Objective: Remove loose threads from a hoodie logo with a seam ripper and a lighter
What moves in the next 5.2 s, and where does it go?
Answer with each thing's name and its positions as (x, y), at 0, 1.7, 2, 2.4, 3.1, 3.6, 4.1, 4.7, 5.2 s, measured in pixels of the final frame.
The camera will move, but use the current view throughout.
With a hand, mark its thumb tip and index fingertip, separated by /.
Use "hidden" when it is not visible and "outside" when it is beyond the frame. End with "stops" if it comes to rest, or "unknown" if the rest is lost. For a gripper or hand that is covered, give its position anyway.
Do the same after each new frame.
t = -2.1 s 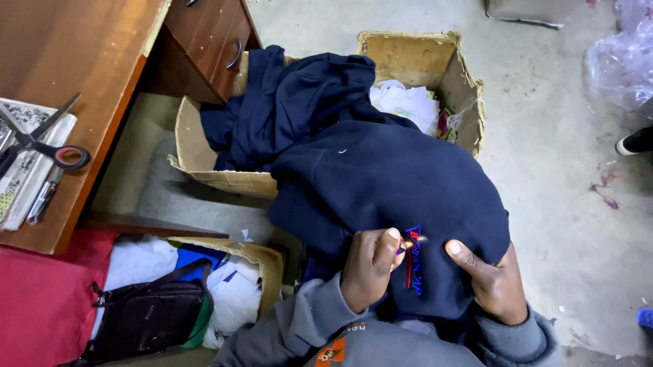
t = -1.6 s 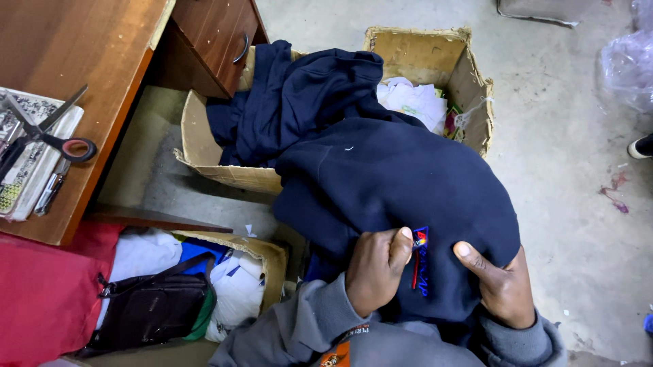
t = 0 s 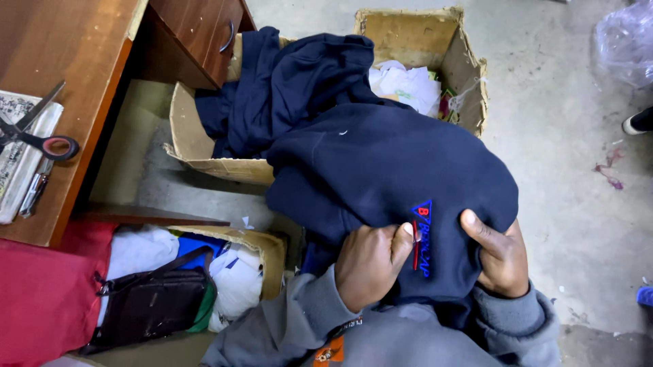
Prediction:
purple lighter: (414, 234) (32, 177) stops
red-handled thread snips: (34, 193) hidden hidden (377, 169) (285, 118) outside outside outside (400, 208)
navy hoodie with logo: (393, 194) (390, 196) (409, 213) (424, 206) (395, 160) (387, 173) (403, 237) stops
navy hoodie with logo: (301, 85) (301, 85) (301, 85) (301, 85) (298, 87) (272, 16) (462, 7) (427, 35) (474, 158)
left hand: (408, 229)/(396, 251) (21, 142)/(18, 139) (12, 153)/(15, 151) (378, 170)/(380, 173) (289, 124)/(289, 121) outside unknown
right hand: (466, 215)/(472, 176) (491, 190)/(487, 168) (586, 294)/(581, 266) (537, 252)/(538, 260) (377, 211)/(367, 173) (376, 195)/(366, 167) (393, 107)/(400, 113) (549, 91)/(546, 68) (576, 122)/(541, 136)

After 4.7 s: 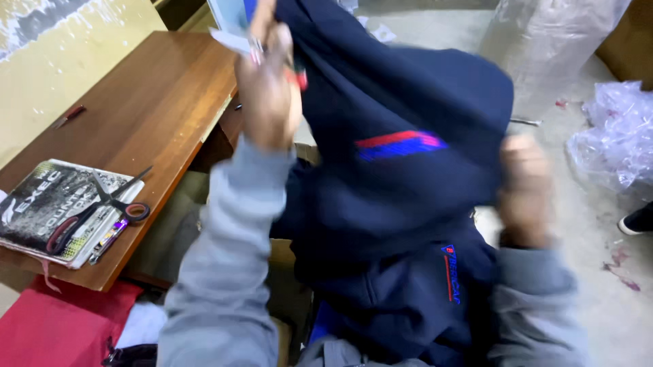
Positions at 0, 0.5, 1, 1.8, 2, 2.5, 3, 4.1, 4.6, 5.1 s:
red-handled thread snips: (257, 54) (396, 270) (493, 359) (428, 306) (435, 293) (446, 340) (425, 282) (420, 277) (424, 279) (422, 273)
navy hoodie with logo: (398, 148) (441, 224) (404, 246) (415, 250) (414, 251) (413, 241) (422, 244) stops
left hand: (292, 27)/(275, 21) (406, 284)/(408, 229) outside (433, 347)/(461, 344) (429, 300)/(440, 268) (442, 349)/(462, 316) (427, 298)/(443, 265) (414, 278)/(435, 269) (420, 284)/(437, 268) (422, 283)/(434, 267)
right hand: (495, 185)/(489, 170) (515, 204)/(497, 215) (425, 138)/(426, 147) (493, 287)/(476, 270) (497, 289)/(488, 266) (447, 273)/(457, 241) (471, 275)/(481, 246) (470, 275)/(480, 247) (469, 275)/(478, 249) (466, 276)/(482, 252)

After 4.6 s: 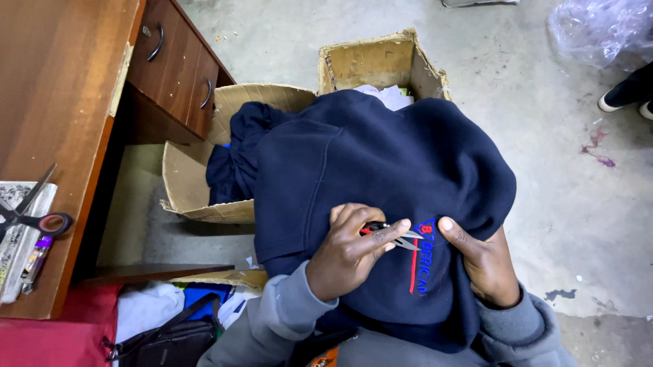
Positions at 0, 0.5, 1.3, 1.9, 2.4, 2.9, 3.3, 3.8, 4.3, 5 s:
right hand: (442, 221)/(451, 184) (440, 219)/(456, 185) (440, 219)/(453, 186) (442, 225)/(453, 185) (440, 224)/(453, 181) (439, 227)/(450, 188) (440, 230)/(457, 188) (443, 228)/(458, 186) (444, 227)/(460, 185) (445, 223)/(439, 195)

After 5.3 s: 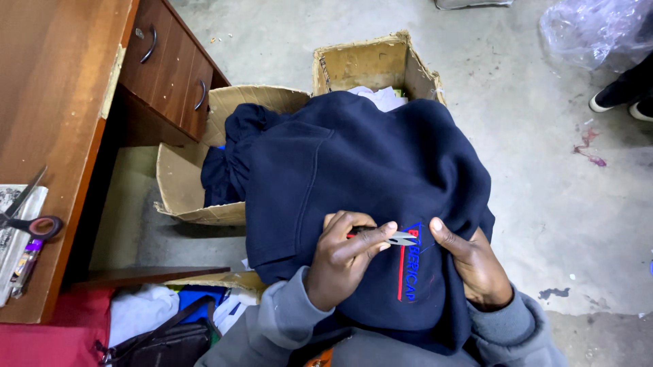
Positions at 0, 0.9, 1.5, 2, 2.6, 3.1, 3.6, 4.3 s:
red-handled thread snips: (386, 236) (377, 248) (381, 259) (376, 254) (380, 260) (382, 260) (386, 260) (383, 255)
left hand: (384, 241)/(393, 228) (375, 253)/(381, 231) (379, 265)/(385, 248) (377, 265)/(382, 240) (382, 268)/(389, 249) (385, 268)/(389, 248) (386, 268)/(393, 246) (386, 256)/(391, 246)
right hand: (433, 224)/(420, 203) (442, 250)/(436, 206) (418, 250)/(418, 210) (425, 248)/(428, 203) (412, 244)/(427, 196) (420, 244)/(431, 196) (421, 242)/(428, 196) (421, 242)/(421, 198)

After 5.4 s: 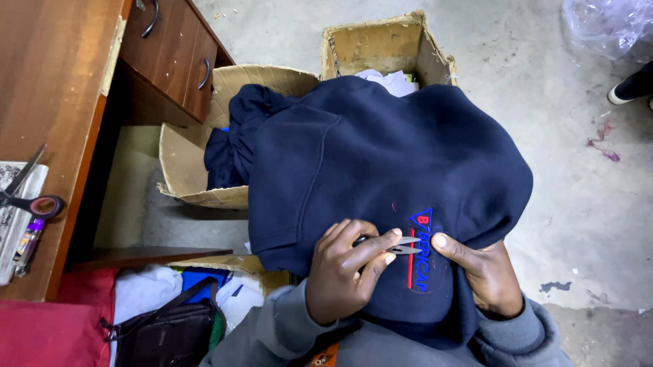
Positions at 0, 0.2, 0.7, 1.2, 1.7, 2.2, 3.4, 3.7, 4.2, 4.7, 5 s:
red-handled thread snips: (389, 244) (390, 242) (389, 244) (397, 240) (333, 178) (369, 239) (405, 235) (400, 226) (393, 252) stops
left hand: (389, 251)/(398, 231) (390, 246)/(399, 233) (388, 251)/(398, 233) (396, 249)/(404, 225) (359, 195)/(362, 150) (397, 254)/(413, 237) (396, 240)/(411, 220) (396, 242)/(407, 217) (399, 260)/(400, 229) (401, 267)/(406, 241) (402, 264)/(408, 237)
right hand: (435, 240)/(439, 196) (434, 239)/(440, 192) (435, 242)/(437, 197) (435, 242)/(433, 201) (470, 215)/(461, 192) (470, 214)/(455, 193) (448, 227)/(439, 197) (455, 228)/(444, 200) (422, 247)/(429, 200) (433, 241)/(436, 194) (433, 242)/(435, 197)

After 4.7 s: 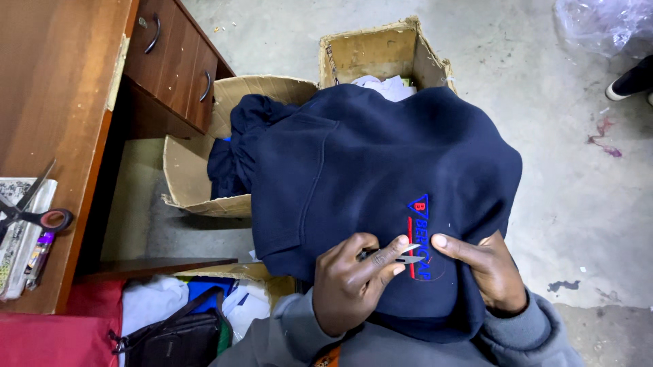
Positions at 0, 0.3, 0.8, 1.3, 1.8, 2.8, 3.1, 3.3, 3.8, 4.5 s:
red-handled thread snips: (393, 255) (393, 254) (391, 254) (393, 255) (392, 254) (388, 267) (390, 267) (390, 266) (391, 275) (393, 275)
left hand: (401, 266)/(404, 240) (401, 263)/(407, 236) (396, 264)/(405, 240) (400, 266)/(406, 239) (397, 258)/(408, 243) (395, 277)/(402, 253) (395, 275)/(402, 252) (398, 273)/(405, 253) (396, 286)/(403, 263) (399, 285)/(406, 260)
right hand: (432, 240)/(433, 194) (431, 240)/(433, 196) (431, 242)/(434, 198) (431, 242)/(437, 194) (431, 242)/(431, 196) (428, 238)/(440, 191) (428, 237)/(439, 191) (430, 237)/(441, 191) (430, 236)/(441, 187) (432, 233)/(449, 181)

